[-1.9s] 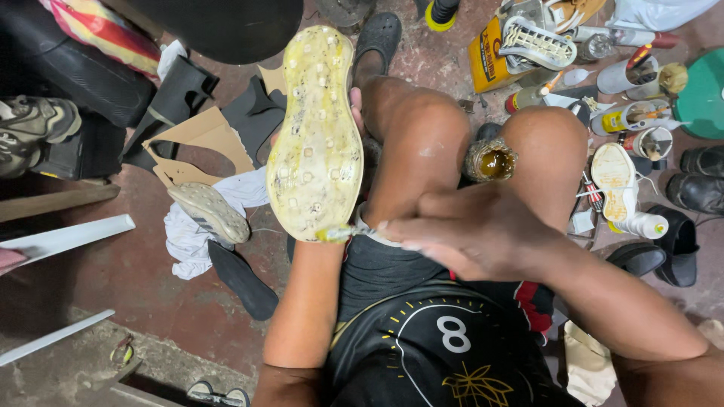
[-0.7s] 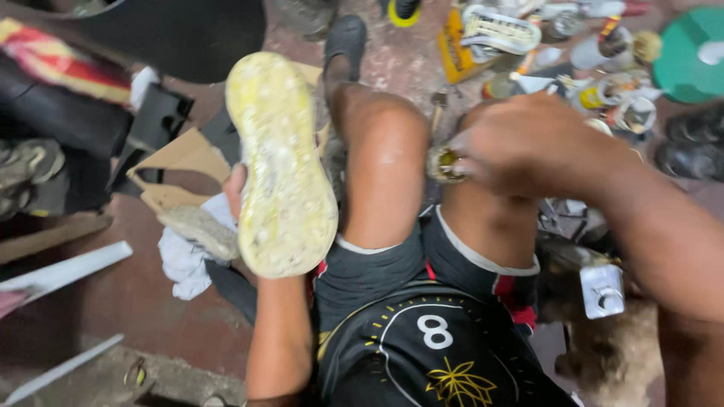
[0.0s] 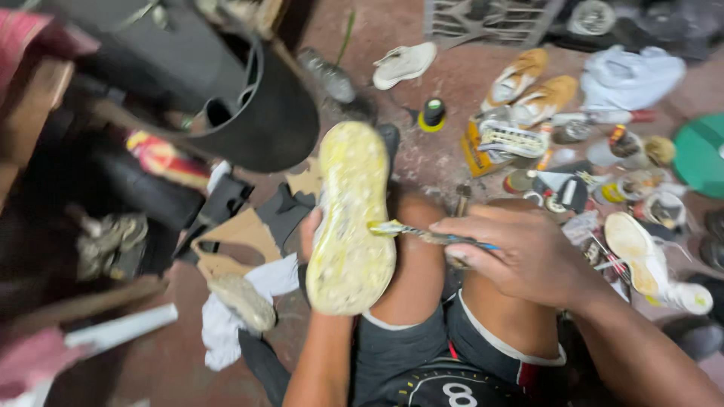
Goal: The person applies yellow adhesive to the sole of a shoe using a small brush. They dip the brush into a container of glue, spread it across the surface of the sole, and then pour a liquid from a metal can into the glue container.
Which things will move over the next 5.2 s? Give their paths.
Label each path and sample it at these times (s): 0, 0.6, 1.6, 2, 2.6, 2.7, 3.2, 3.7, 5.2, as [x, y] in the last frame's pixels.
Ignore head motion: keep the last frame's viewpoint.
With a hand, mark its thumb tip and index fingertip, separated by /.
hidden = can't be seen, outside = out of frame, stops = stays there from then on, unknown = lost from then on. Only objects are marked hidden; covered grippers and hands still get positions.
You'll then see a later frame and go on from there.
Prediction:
grey sneaker with yellow glue-coated sole: [351, 219] [354, 211] [350, 197] [363, 201] [382, 199] [393, 197] [431, 108] [438, 128] [437, 120]
small glue-crusted brush with blue handle: [430, 235] [434, 227] [507, 197] [521, 199] [476, 219] [477, 199] [540, 155] [550, 179] hidden
left hand: [319, 213]/[359, 192] [316, 206]/[354, 182] [314, 179]/[362, 153] [326, 190]/[378, 161] [343, 187]/[387, 163] [352, 184]/[402, 161] [390, 91]/[449, 54] [407, 103]/[457, 69] [394, 104]/[457, 75]
right hand: [462, 254]/[444, 229] [461, 245]/[443, 217] [521, 231]/[520, 204] [546, 232]/[533, 211] [506, 246]/[493, 216] [501, 227]/[491, 195] [564, 194]/[560, 159] [572, 221]/[571, 182] [488, 310]/[500, 310]

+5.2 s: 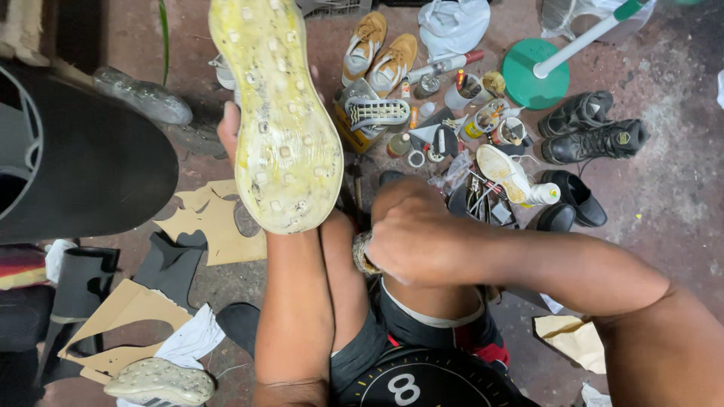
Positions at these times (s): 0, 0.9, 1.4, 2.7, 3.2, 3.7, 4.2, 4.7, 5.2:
grey sneaker with yellow glue-coated sole: [277, 111] [273, 99] [271, 104] [300, 124] [300, 107] [300, 112] [307, 117] [287, 113] [302, 113]
small glue-crusted brush with blue handle: hidden [367, 156] [363, 160] [361, 175] [344, 140] [340, 174] [357, 132] [374, 136] [375, 137]
left hand: [225, 109]/[275, 62] [252, 118]/[268, 76] [247, 108]/[267, 80] [254, 102]/[284, 76] [257, 103]/[286, 67] [249, 95]/[285, 62] [257, 104]/[292, 68] [237, 103]/[282, 57] [250, 100]/[291, 65]
right hand: [401, 263]/[410, 259] [390, 181]/[377, 146] [387, 188]/[374, 155] [386, 196]/[367, 168] [368, 174]/[348, 150] [374, 202]/[347, 171] [382, 160]/[361, 129] [397, 166]/[380, 139] [395, 169]/[380, 137]

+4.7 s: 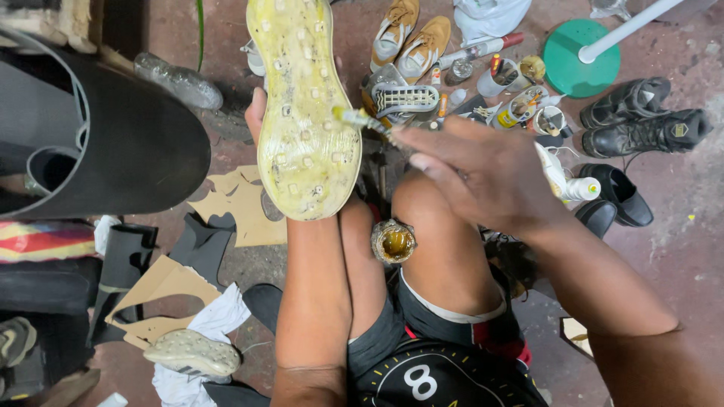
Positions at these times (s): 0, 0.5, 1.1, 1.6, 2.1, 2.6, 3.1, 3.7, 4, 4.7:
grey sneaker with yellow glue-coated sole: [303, 104] [318, 104] [319, 102] [303, 105] [300, 92] [304, 107] [316, 101] [325, 108] [315, 109] [316, 105]
small glue-crusted brush with blue handle: [390, 133] [391, 134] [387, 138] [413, 149] [407, 235] [449, 265] [449, 147] [414, 148] [405, 159] [389, 166]
left hand: [252, 93]/[299, 45] [265, 90]/[309, 53] [269, 96]/[319, 55] [260, 90]/[308, 51] [240, 73]/[287, 44] [256, 68]/[303, 37] [276, 71]/[342, 41] [275, 75]/[333, 48] [278, 77]/[330, 49] [281, 96]/[315, 68]
right hand: [413, 166]/[397, 137] [411, 168]/[397, 134] [412, 159]/[393, 129] [438, 172]/[422, 144] [424, 249]/[430, 244] [488, 255]/[469, 249] [480, 163]/[468, 140] [438, 164]/[426, 139] [429, 176]/[415, 154] [414, 181]/[402, 158]

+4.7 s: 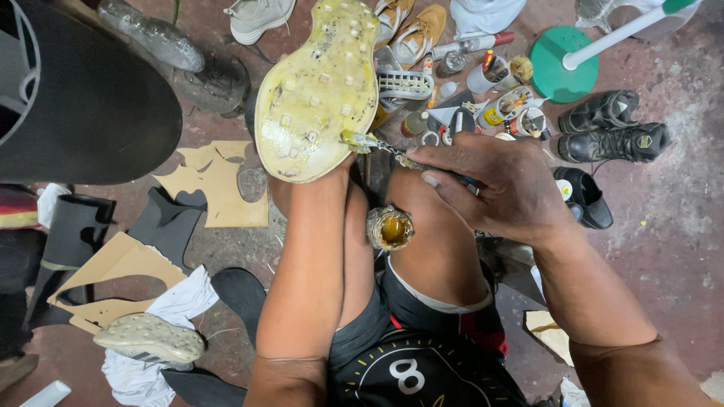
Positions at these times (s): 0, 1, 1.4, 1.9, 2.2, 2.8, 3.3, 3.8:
small glue-crusted brush with blue handle: [405, 159] [375, 161] [382, 140] [383, 130] [369, 218] [412, 224] [416, 230] [435, 160]
left hand: [285, 74]/[323, 47] [276, 67]/[306, 37] [269, 63]/[304, 33] [270, 61]/[310, 33] [267, 63]/[310, 38] [263, 58]/[301, 28] [264, 50]/[317, 15] [276, 72]/[336, 27]
right hand: [430, 177]/[421, 152] [404, 181]/[389, 151] [405, 162]/[393, 136] [398, 156]/[388, 125] [394, 231]/[378, 210] [424, 240]/[444, 230] [440, 232]/[445, 226] [464, 186]/[456, 151]

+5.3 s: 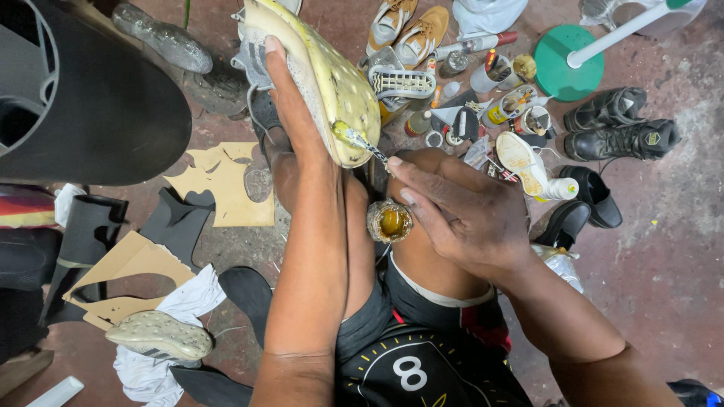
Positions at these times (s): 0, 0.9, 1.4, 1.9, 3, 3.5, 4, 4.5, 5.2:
grey sneaker with yellow glue-coated sole: [315, 79] [321, 82] [327, 83] [329, 90] [302, 85] [317, 89] [325, 82] [298, 72] [268, 76]
small glue-crusted brush with blue handle: [389, 165] [388, 158] [387, 159] [394, 154] [374, 172] [393, 125] [384, 126] [438, 115] [419, 139]
left hand: [269, 59]/[306, 39] [275, 49]/[313, 34] [280, 50]/[319, 38] [282, 46]/[316, 37] [275, 67]/[318, 48] [270, 51]/[317, 31] [278, 50]/[328, 31] [241, 60]/[309, 10] [252, 87]/[293, 42]
right hand: [408, 193]/[397, 164] [410, 180]/[393, 155] [419, 187]/[395, 157] [416, 177]/[401, 149] [395, 193]/[381, 161] [409, 151]/[396, 121] [390, 152]/[378, 120] [456, 137]/[435, 125] [432, 163]/[421, 139]

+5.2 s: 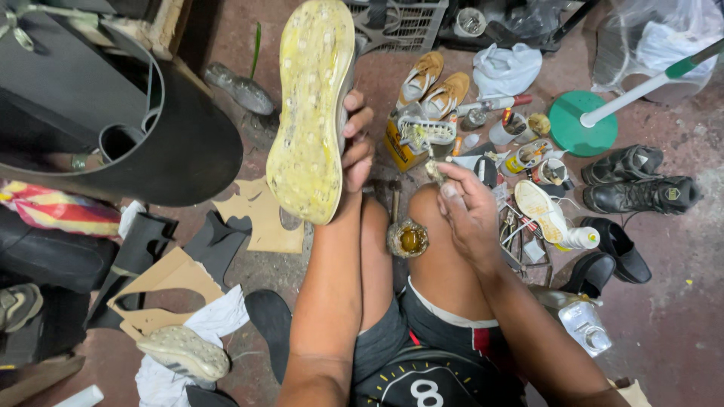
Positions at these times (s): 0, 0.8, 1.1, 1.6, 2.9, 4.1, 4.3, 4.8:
grey sneaker with yellow glue-coated sole: [313, 111] [338, 150] [348, 144] [347, 150] [221, 280] [242, 220] stops
small glue-crusted brush with blue handle: [434, 170] [428, 137] [394, 167] [418, 154] [453, 175] [474, 170] [455, 163] [456, 167]
left hand: [300, 119]/[335, 87] [288, 151]/[343, 135] [297, 140]/[344, 127] [301, 142]/[342, 127] [206, 285]/[205, 274] [235, 239]/[238, 241] [230, 250]/[234, 250] [233, 287]/[228, 286]
right hand: [445, 190]/[436, 170] [444, 163]/[434, 132] [422, 182]/[406, 152] [442, 166]/[429, 137] [465, 196]/[459, 190] [475, 189]/[469, 185] [456, 178]/[456, 177] [465, 181]/[464, 180]

